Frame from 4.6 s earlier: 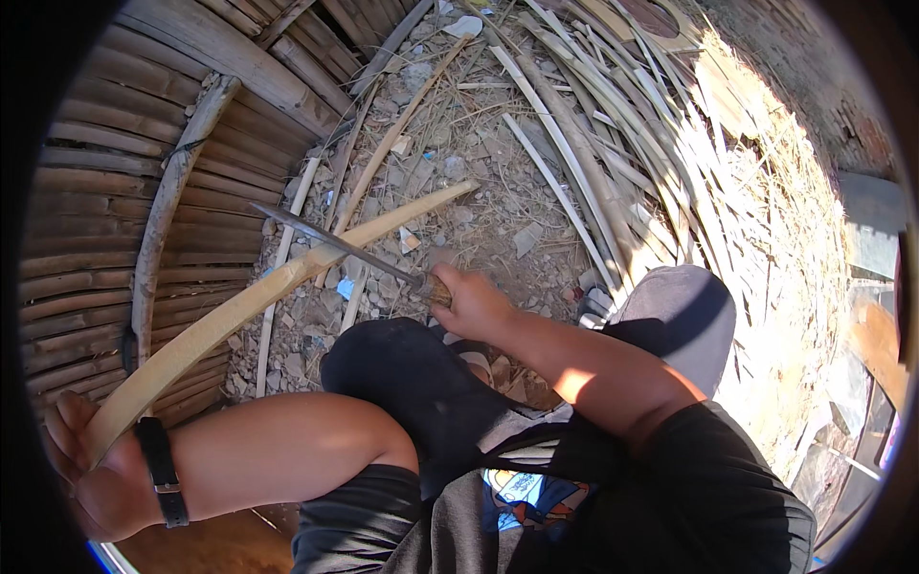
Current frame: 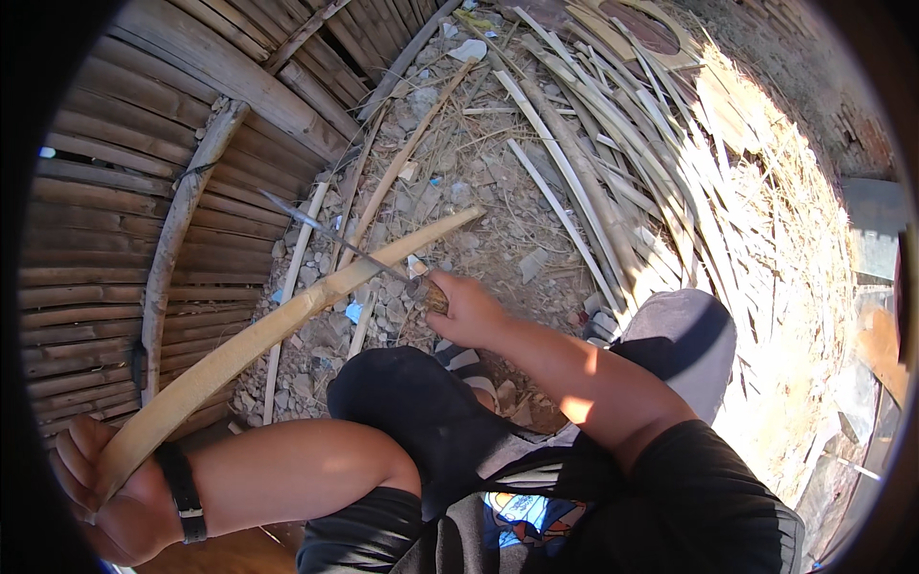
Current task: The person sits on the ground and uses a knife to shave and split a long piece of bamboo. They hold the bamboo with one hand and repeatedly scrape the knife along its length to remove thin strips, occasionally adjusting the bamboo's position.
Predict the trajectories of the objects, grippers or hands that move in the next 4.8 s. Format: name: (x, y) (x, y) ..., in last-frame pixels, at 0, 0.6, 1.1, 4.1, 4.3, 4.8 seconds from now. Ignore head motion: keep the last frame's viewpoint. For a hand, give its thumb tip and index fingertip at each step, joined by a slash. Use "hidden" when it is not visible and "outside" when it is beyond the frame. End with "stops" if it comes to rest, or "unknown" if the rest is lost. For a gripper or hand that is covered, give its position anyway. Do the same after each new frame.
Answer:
long knife with wooden handle: (359, 253) (424, 237) (432, 233) (413, 226) (373, 238) (532, 150)
long flat bamboo strip: (309, 300) (305, 301) (304, 301) (308, 298) (303, 297) (450, 226)
right hand: (431, 317)/(433, 288) (460, 305)/(468, 283) (461, 302)/(469, 281) (464, 296)/(463, 275) (449, 307)/(442, 279) (595, 218)/(598, 204)

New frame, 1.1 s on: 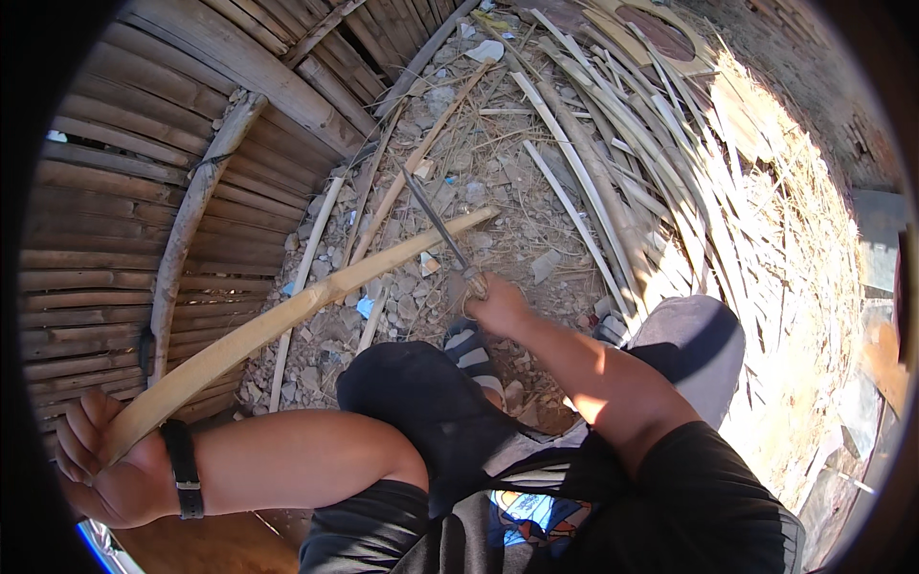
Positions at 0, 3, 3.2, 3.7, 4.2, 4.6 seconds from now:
long knife with wooden handle: (444, 232) (426, 225) (386, 236) (543, 153) (833, 161) (812, 166)
long flat bamboo strip: (316, 296) (320, 293) (316, 292) (462, 223) (722, 142) hidden
right hand: (471, 302)/(479, 281) (474, 296)/(473, 275) (459, 305)/(453, 278) (604, 221)/(608, 207) (791, 173)/(792, 182) (777, 185)/(780, 192)

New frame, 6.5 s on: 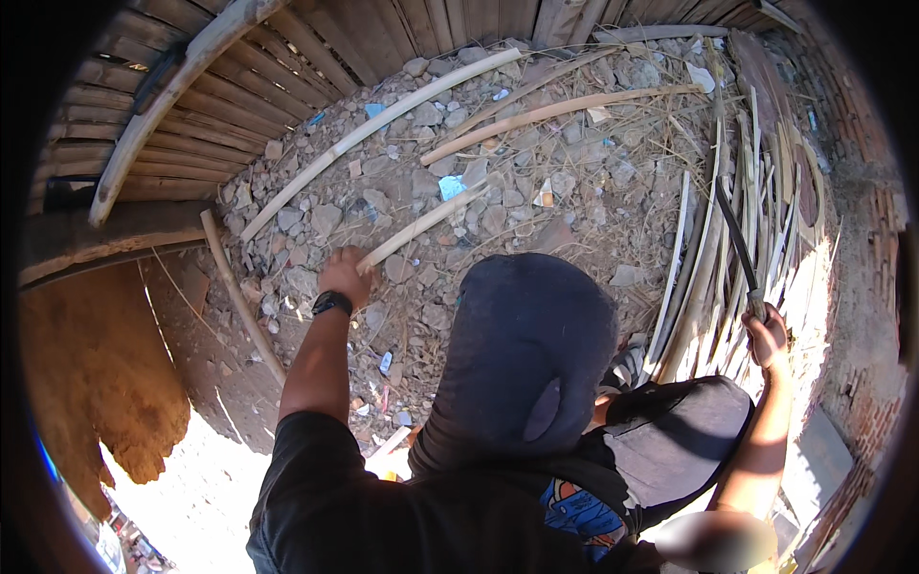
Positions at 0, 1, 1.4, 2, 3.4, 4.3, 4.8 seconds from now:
long knife with wooden handle: (742, 255) (734, 276) (735, 265) (740, 117) (828, 181) (793, 187) (781, 113)
long pale bamboo strip: (366, 129) (391, 128) (389, 143) (618, 120) hidden (757, 124) (741, 33)
short bamboo piece: (421, 227) (407, 238) (407, 238) (407, 238) (407, 238) (289, 377) hidden
left hand: (366, 269)/(356, 250) (327, 185)/(319, 171) (324, 180)/(320, 172) (613, 110)/(646, 109) (446, 320)/(432, 323) (373, 210)/(366, 211) unknown
right hand: (750, 318)/(748, 313) (742, 332)/(748, 329) (744, 328)/(750, 324) (742, 220)/(741, 176) (809, 216)/(810, 204) (776, 269)/(783, 252) (770, 238)/(779, 217)

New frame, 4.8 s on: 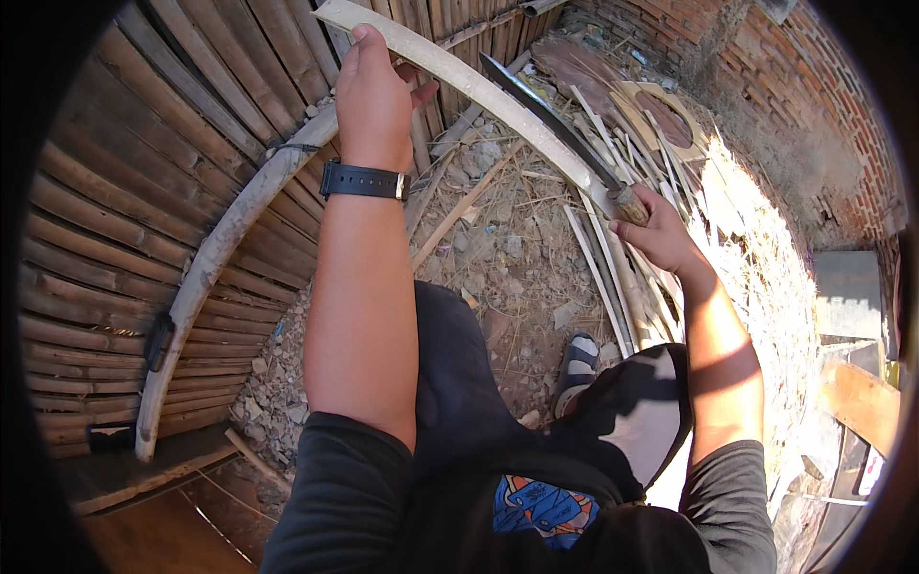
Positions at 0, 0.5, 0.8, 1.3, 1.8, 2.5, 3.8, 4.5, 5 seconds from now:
long knife with wooden handle: (566, 135) (527, 166) (580, 159) (509, 193) (516, 233) (495, 231) (505, 207) (486, 204) (472, 204)
long pale bamboo strip: (503, 106) (475, 146) (501, 108) (517, 115) (488, 148) (470, 163) (486, 147) (479, 136) (458, 142)
left hand: (367, 26)/(391, 34) (365, 22)/(383, 25) outside outside outside outside outside outside outside
right hand: (612, 230)/(613, 207) (570, 233)/(566, 220) (603, 225)/(602, 215) (522, 267)/(528, 256) (514, 286)/(521, 278) (497, 301)/(503, 293) (515, 278)/(521, 266) (490, 274)/(495, 263) (485, 280)/(491, 269)

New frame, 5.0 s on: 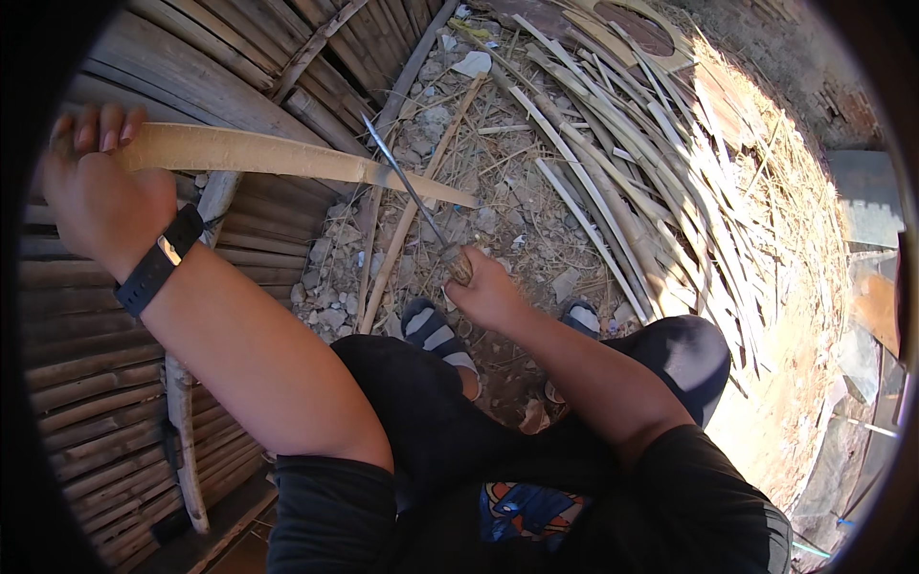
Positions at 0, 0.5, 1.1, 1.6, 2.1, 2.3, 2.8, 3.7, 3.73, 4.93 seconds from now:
long knife with wooden handle: (416, 199) (431, 204) (396, 205) (389, 198) (402, 196) (458, 213) (419, 198) (441, 204) (427, 194) (422, 213)
long pale bamboo strip: (333, 165) (336, 159) (329, 162) (327, 162) (317, 153) (305, 165) (292, 168) (318, 159) (318, 159) (327, 165)
left hand: (73, 144)/(75, 122) (79, 126)/(79, 108) (84, 146)/(75, 128) unknown
right hand: (453, 286)/(461, 267) (458, 289)/(468, 272) (440, 295)/(445, 271) (436, 288)/(440, 269) (443, 284)/(448, 266) (469, 281)/(475, 263) (445, 283)/(455, 259) (456, 279)/(464, 262) (448, 279)/(457, 260) (453, 292)/(463, 276)

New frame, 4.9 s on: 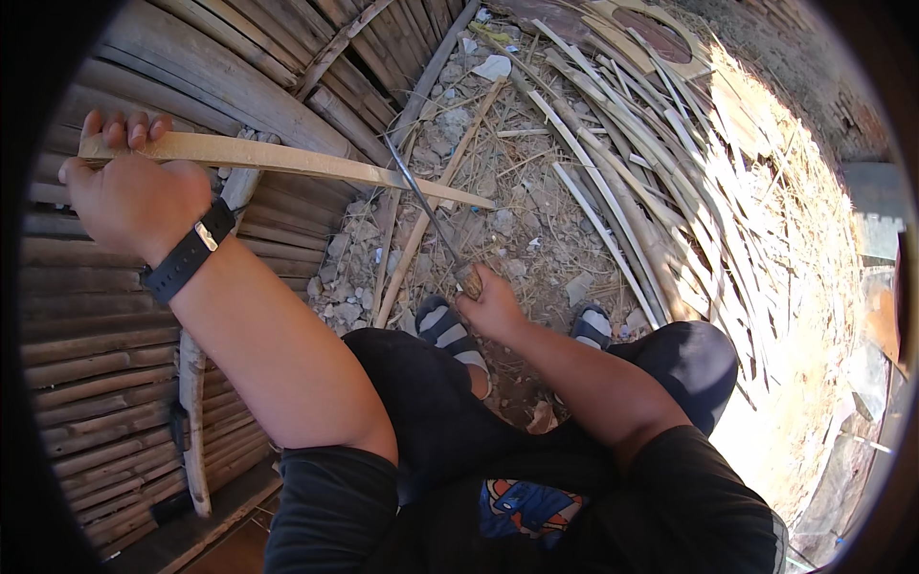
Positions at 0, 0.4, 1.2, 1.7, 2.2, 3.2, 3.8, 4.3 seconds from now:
long knife with wooden handle: (431, 215) (421, 210) (409, 218) (410, 226) (410, 190) (388, 207) (429, 210) (425, 209)
long pale bamboo strip: (337, 168) (342, 167) (332, 170) (337, 169) (310, 168) (320, 171) (328, 174) (333, 176)
left hand: (81, 168)/(106, 116) (88, 159)/(107, 114) (77, 155)/(96, 114) (76, 168)/(99, 115) (69, 178)/(101, 119) (57, 194)/(101, 117) (63, 201)/(102, 135) (60, 204)/(98, 137)
right hand: (460, 293)/(471, 277) (451, 295)/(463, 279) (448, 302)/(458, 281) (451, 299)/(459, 273) (447, 274)/(455, 246) (435, 291)/(440, 261) (455, 290)/(465, 262) (456, 292)/(466, 263)

